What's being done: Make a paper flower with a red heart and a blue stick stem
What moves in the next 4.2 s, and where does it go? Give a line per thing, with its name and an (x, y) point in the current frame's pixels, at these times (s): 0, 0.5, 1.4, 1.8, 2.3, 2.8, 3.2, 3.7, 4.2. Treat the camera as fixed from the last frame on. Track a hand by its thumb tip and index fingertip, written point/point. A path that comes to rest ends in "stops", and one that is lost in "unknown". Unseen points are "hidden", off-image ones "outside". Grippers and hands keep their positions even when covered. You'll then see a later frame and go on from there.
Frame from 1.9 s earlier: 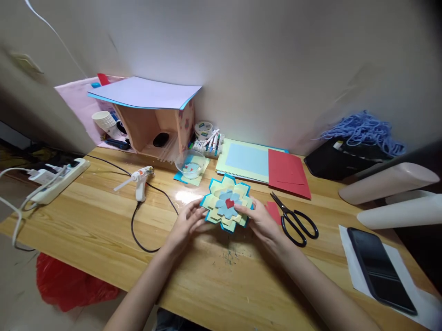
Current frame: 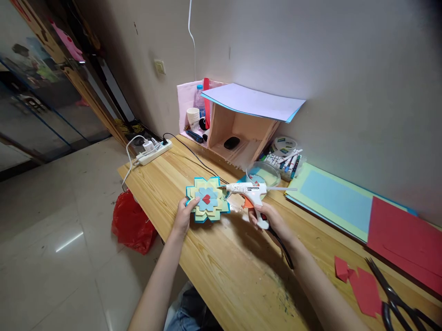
white hot glue gun: (251, 194) (251, 193) (256, 195) (257, 193) (255, 196) (254, 194) (254, 198) (257, 194) (257, 202)
right hand: (253, 204)/(254, 218) (252, 202)/(253, 217) (258, 203)/(259, 221) (257, 201)/(258, 220) (256, 205)/(257, 220) (254, 204)/(256, 219) (254, 208)/(257, 224) (257, 204)/(257, 218) (259, 213)/(260, 229)

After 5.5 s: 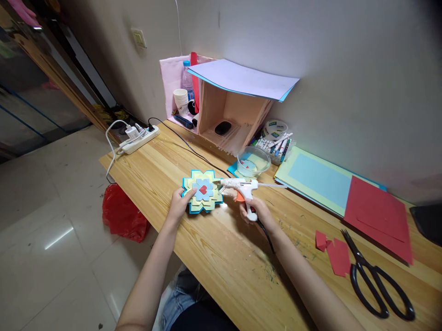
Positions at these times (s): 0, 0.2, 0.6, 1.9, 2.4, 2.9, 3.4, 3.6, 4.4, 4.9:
layered paper flower with red heart: (203, 191) (203, 191) (202, 191) (191, 180) (212, 193) (311, 214) (388, 240) (389, 227) (377, 203) (379, 205)
white hot glue gun: (244, 188) (252, 186) (251, 187) (253, 181) (231, 173) (206, 165) stops
left hand: (197, 189)/(196, 191) (197, 189)/(196, 191) (196, 189)/(195, 190) (188, 184)/(187, 180) (214, 205)/(206, 193) (318, 230)/(296, 208) (393, 236)/(369, 227) (402, 231)/(376, 215) (394, 206)/(368, 190) (387, 207)/(360, 192)
right hand: (245, 198)/(238, 204) (253, 195)/(246, 204) (252, 196)/(243, 201) (250, 191)/(247, 203) unknown

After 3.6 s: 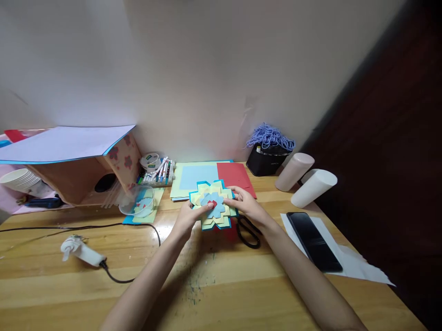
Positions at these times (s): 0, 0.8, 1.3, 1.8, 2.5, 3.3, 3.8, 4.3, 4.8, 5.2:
layered paper flower with red heart: (213, 204) (201, 193) (204, 193) (202, 191) (199, 196) (201, 200) (203, 188) (205, 184) (205, 175) (197, 177)
left hand: (214, 205)/(211, 199) (202, 194)/(199, 187) (205, 194)/(201, 188) (202, 192)/(201, 186) (188, 199)/(190, 198) (186, 205)/(190, 201) (203, 191)/(199, 182) (190, 183)/(195, 187) (189, 192)/(193, 192) (191, 194)/(195, 196)
right hand: (225, 200)/(224, 191) (219, 182)/(221, 181) (219, 184)/(221, 187) (222, 180)/(220, 186) (234, 195)/(227, 197) (239, 201)/(248, 189) (223, 185)/(223, 182) (219, 186)/(220, 186) (215, 177)/(217, 177) (207, 176)/(208, 176)

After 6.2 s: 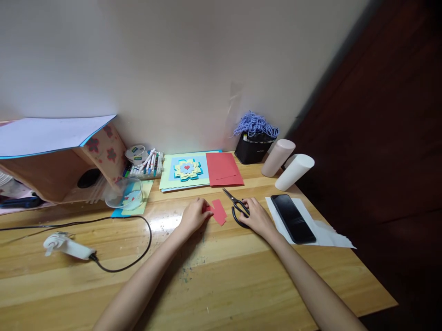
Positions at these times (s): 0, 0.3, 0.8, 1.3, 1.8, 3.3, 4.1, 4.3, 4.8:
black scissors: (238, 207) (242, 203) (247, 204) stops
red paper scraps: (216, 211) (216, 212) (214, 212) (215, 211) (221, 211) (118, 203) stops
left hand: (211, 213)/(208, 209) (208, 212)/(206, 207) (205, 205)/(200, 204) (209, 213)/(206, 204) (222, 208)/(218, 209) unknown
right hand: (243, 213)/(242, 203) (247, 207)/(241, 202) (231, 227)/(219, 224) (230, 228)/(218, 223) (232, 221)/(226, 204) (135, 218)/(120, 211) (124, 195)/(117, 192) (104, 162)/(103, 161) (89, 147)/(91, 151)

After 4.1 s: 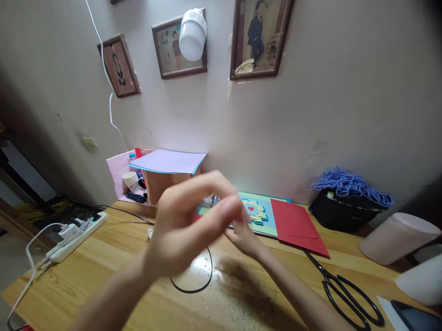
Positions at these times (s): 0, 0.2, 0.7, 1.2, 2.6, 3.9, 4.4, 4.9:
blue paper sheet: (162, 172) (162, 172) (162, 172) (170, 172) hidden (183, 168) (182, 170) (260, 194)
left hand: (224, 210)/(233, 212) (198, 174)/(199, 161) (187, 172)/(190, 167) (187, 172)/(189, 168) (185, 157)/(183, 163) (186, 160)/(182, 166) (188, 162)/(182, 168) (194, 166)/(191, 165)
right hand: (219, 216)/(214, 211) (207, 185)/(206, 184) (196, 171)/(196, 174) (199, 174)/(194, 175) unknown

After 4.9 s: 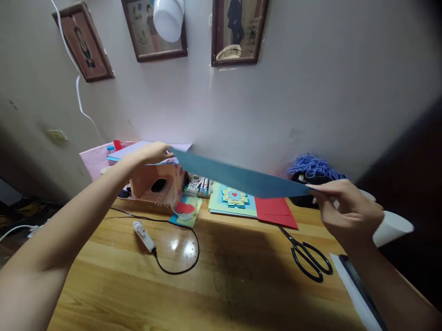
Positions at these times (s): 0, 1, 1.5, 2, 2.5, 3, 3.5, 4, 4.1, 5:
blue paper sheet: (238, 178) (239, 252) (239, 248) (241, 249) (241, 249) (243, 249) (241, 247) stops
left hand: (177, 156)/(175, 156) (231, 285)/(234, 288) (239, 282)/(240, 284) (238, 283)/(236, 281) (239, 281)/(239, 285) (239, 283)/(237, 283) (240, 276)/(233, 275) (252, 293)/(246, 284) (252, 289)/(248, 286) (251, 288)/(243, 269)
right hand: (312, 193)/(310, 192) (307, 294)/(300, 295) (281, 294)/(277, 292) (282, 293)/(279, 294) (276, 295)/(273, 293) (261, 286)/(262, 290) (258, 284)/(261, 283) (260, 289)/(263, 287) (261, 291)/(263, 288) (259, 288)/(267, 283)

